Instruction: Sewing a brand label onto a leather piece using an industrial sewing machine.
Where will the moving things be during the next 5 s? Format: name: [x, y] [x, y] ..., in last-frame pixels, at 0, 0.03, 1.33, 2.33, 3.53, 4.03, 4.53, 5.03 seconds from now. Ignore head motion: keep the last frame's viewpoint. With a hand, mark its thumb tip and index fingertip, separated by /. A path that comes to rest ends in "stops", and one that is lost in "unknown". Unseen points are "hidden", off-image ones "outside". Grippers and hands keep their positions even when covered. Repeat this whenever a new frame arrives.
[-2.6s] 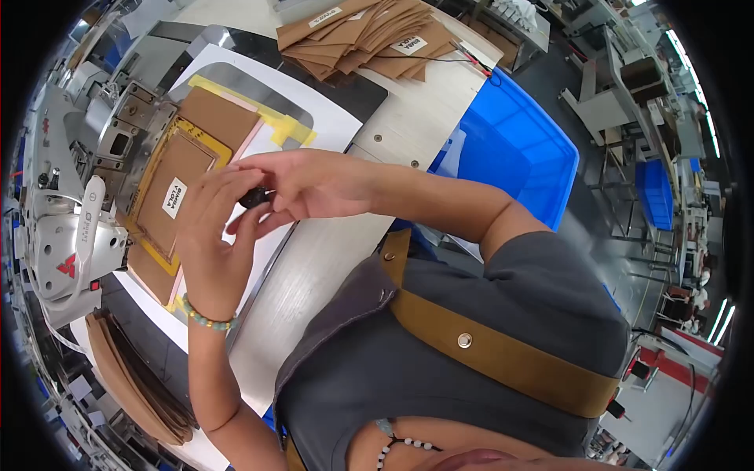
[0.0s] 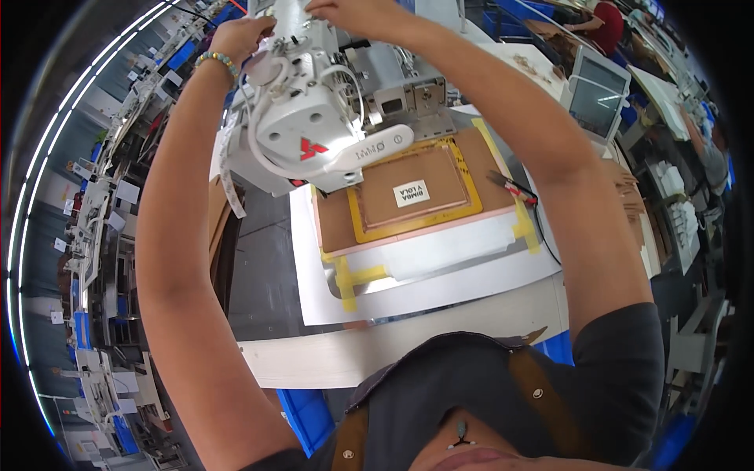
dark metal bobbin case: hidden hidden hidden hidden hidden hidden [361, 142] [313, 182]
metal bobbin with brown thread: hidden hidden hidden hidden hidden hidden [405, 83] [364, 111]
left hand: [272, 23]/[268, 32] [276, 23]/[271, 32] [350, 46]/[346, 41] [387, 26]/[383, 20] [377, 54]/[380, 42] [446, 95]/[442, 77] [423, 91]/[401, 74] [368, 129]/[348, 102]
right hand: [314, 12]/[310, 13] [312, 16]/[308, 15] [314, 28]/[320, 26] [319, 28]/[319, 25] [301, 37]/[301, 39] [267, 53]/[282, 47] [295, 34]/[305, 9] [525, 185]/[524, 170]

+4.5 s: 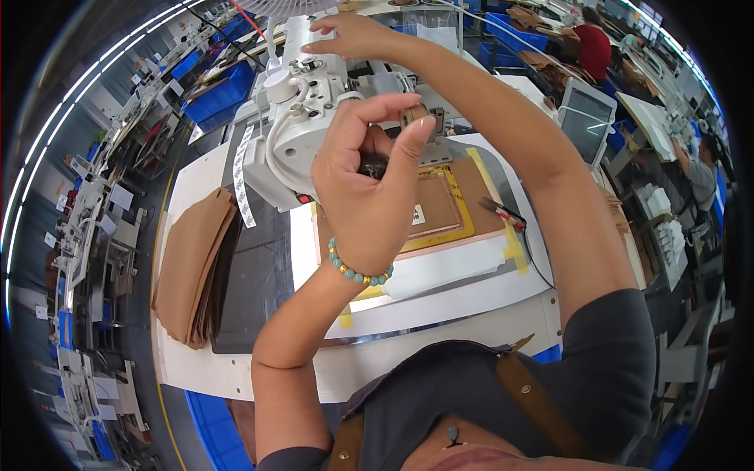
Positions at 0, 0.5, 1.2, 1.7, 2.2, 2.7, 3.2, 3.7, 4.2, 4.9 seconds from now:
dark metal bobbin case: [372, 168] [331, 203] [350, 208] [421, 241] [420, 235] [407, 223] [412, 223] [419, 225] [419, 225] hidden
metal bobbin with brown thread: [415, 117] [380, 141] [367, 162] [447, 195] [445, 180] [463, 191] [466, 194] [471, 197] [469, 197] [381, 271]
red-handled thread snips with black cord: [504, 213] [498, 208] hidden hidden [371, 65] [323, 62] [347, 50] [327, 60] [317, 62] [507, 182]
left hand: [431, 125]/[412, 108] [383, 157]/[367, 131] [320, 154]/[368, 129] [426, 184]/[456, 171] [428, 172]/[454, 157] [452, 178]/[467, 169] [458, 190]/[471, 177] [464, 195]/[476, 185] [465, 198]/[474, 188] [383, 280]/[387, 240]
right hand: [305, 58]/[314, 34] [512, 211]/[511, 196] [368, 67]/[370, 66] [473, 147]/[479, 115] [354, 65]/[338, 57] [320, 70]/[308, 59] [340, 56]/[352, 51] [328, 68]/[339, 61] [317, 67]/[332, 63] [491, 118]/[465, 142]

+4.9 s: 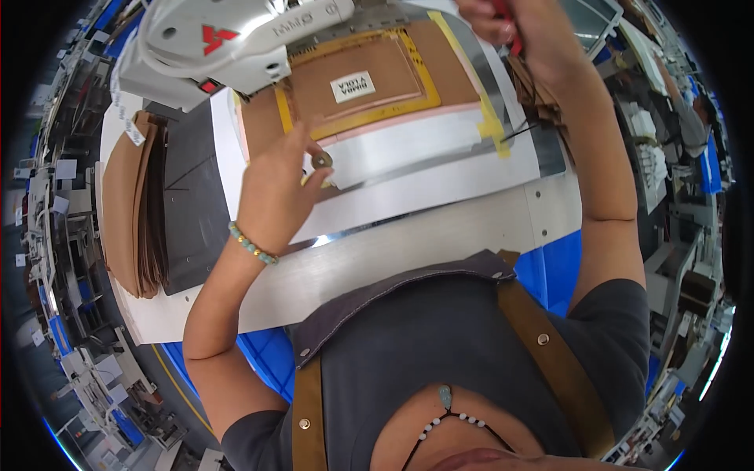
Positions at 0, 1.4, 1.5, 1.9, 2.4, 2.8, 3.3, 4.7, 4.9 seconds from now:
dark metal bobbin case: hidden [325, 181] [311, 188] [338, 171] [287, 133] [327, 125] [330, 121] [325, 137] [338, 127]
metal bobbin with brown thread: [322, 161] [354, 151] [338, 157] [364, 142] [347, 114] [342, 130] [341, 125] hidden hidden
red-handled thread snips with black cord: [507, 21] [618, 168] [619, 171] [616, 179] stops
left hand: [327, 172]/[325, 120] [344, 162]/[342, 109] [336, 165]/[332, 112] [361, 152]/[354, 92] [306, 133]/[296, 99] [315, 127]/[321, 115] [339, 135]/[333, 105] [313, 137]/[320, 115] [330, 136]/[329, 106]
right hand: outside [634, 178]/[641, 185] [622, 165]/[627, 172] [438, 119]/[432, 93] [348, 126]/[340, 108] [348, 145]/[337, 127] [351, 134]/[349, 118] [539, 49]/[552, 44] [478, 53]/[467, 32]

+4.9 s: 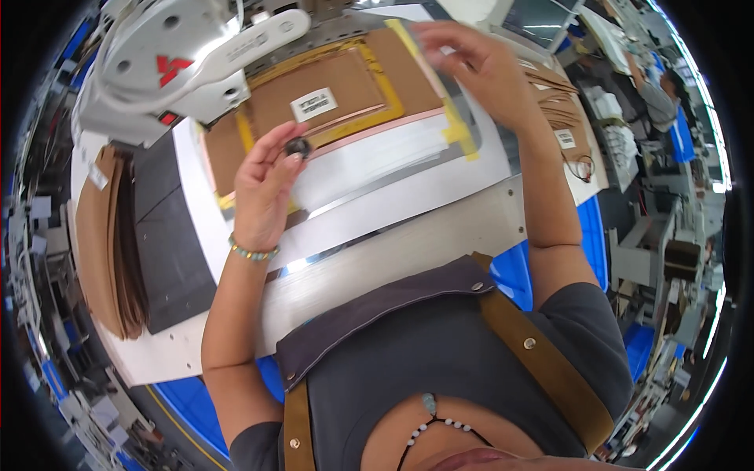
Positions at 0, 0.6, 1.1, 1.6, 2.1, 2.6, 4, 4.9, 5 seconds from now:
dark metal bobbin case: [297, 147] [280, 146] [275, 150] [281, 147] [272, 141] [264, 139] [263, 136] [250, 134] [247, 132]
left hand: [289, 157]/[286, 126] [290, 161]/[275, 131] [278, 160]/[270, 140] [279, 162]/[270, 141] [273, 151]/[265, 132] [265, 149]/[256, 132] [264, 146]/[254, 130] [255, 142]/[247, 129] [250, 140]/[242, 128]
right hand: [436, 56]/[423, 36] [316, 148]/[317, 143] [295, 149]/[303, 138] [305, 133]/[303, 135] [291, 154]/[296, 151] [286, 154]/[292, 156] [312, 142]/[318, 141] [329, 175]/[324, 174] [343, 195]/[339, 198]

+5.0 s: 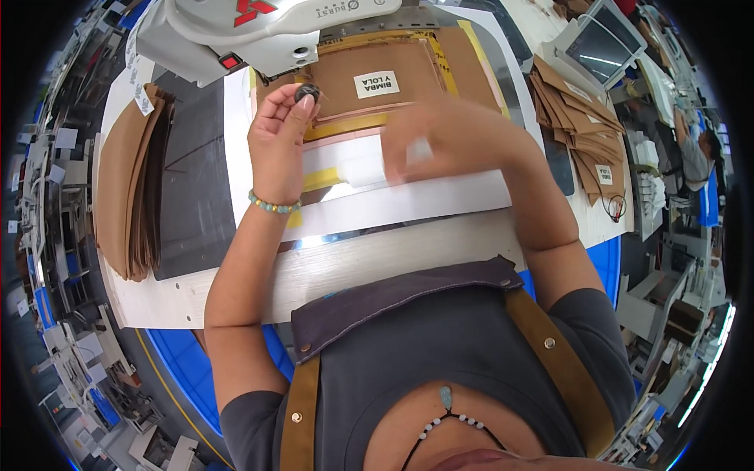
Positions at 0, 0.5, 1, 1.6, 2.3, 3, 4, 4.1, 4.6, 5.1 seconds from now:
dark metal bobbin case: [307, 93] [304, 93] [329, 103] [335, 106] [365, 300] [328, 106] stops
left hand: [309, 101]/[302, 89] [289, 99]/[301, 93] [316, 108]/[331, 100] [321, 111]/[331, 101] [354, 335]/[362, 272] [307, 108]/[324, 97] [309, 106]/[330, 100] stops
right hand: [396, 176]/[391, 179] [379, 115]/[355, 110] [353, 131]/[346, 131] [357, 85]/[350, 83] [448, 401]/[453, 409] [350, 95]/[341, 91] [344, 101]/[334, 94] stops

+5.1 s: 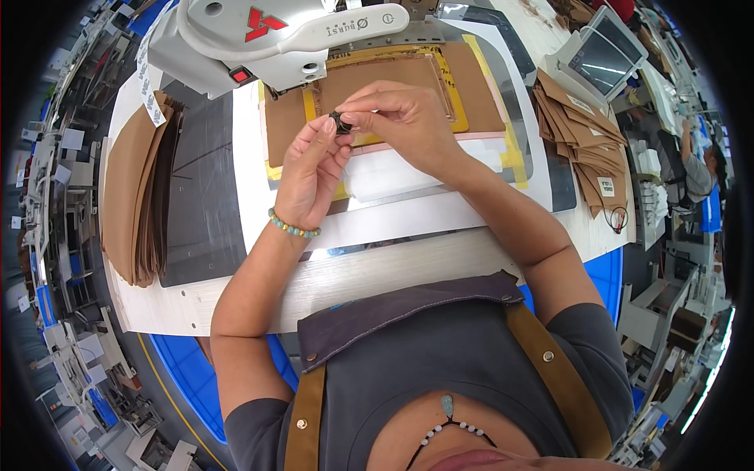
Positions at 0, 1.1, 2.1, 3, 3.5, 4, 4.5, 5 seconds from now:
right hand: [350, 117]/[342, 111] [433, 276]/[419, 274] [430, 272]/[408, 263] [429, 274]/[408, 264] [430, 275]/[408, 265] [427, 271]/[404, 265] [360, 83]/[331, 77] [342, 86]/[317, 79]

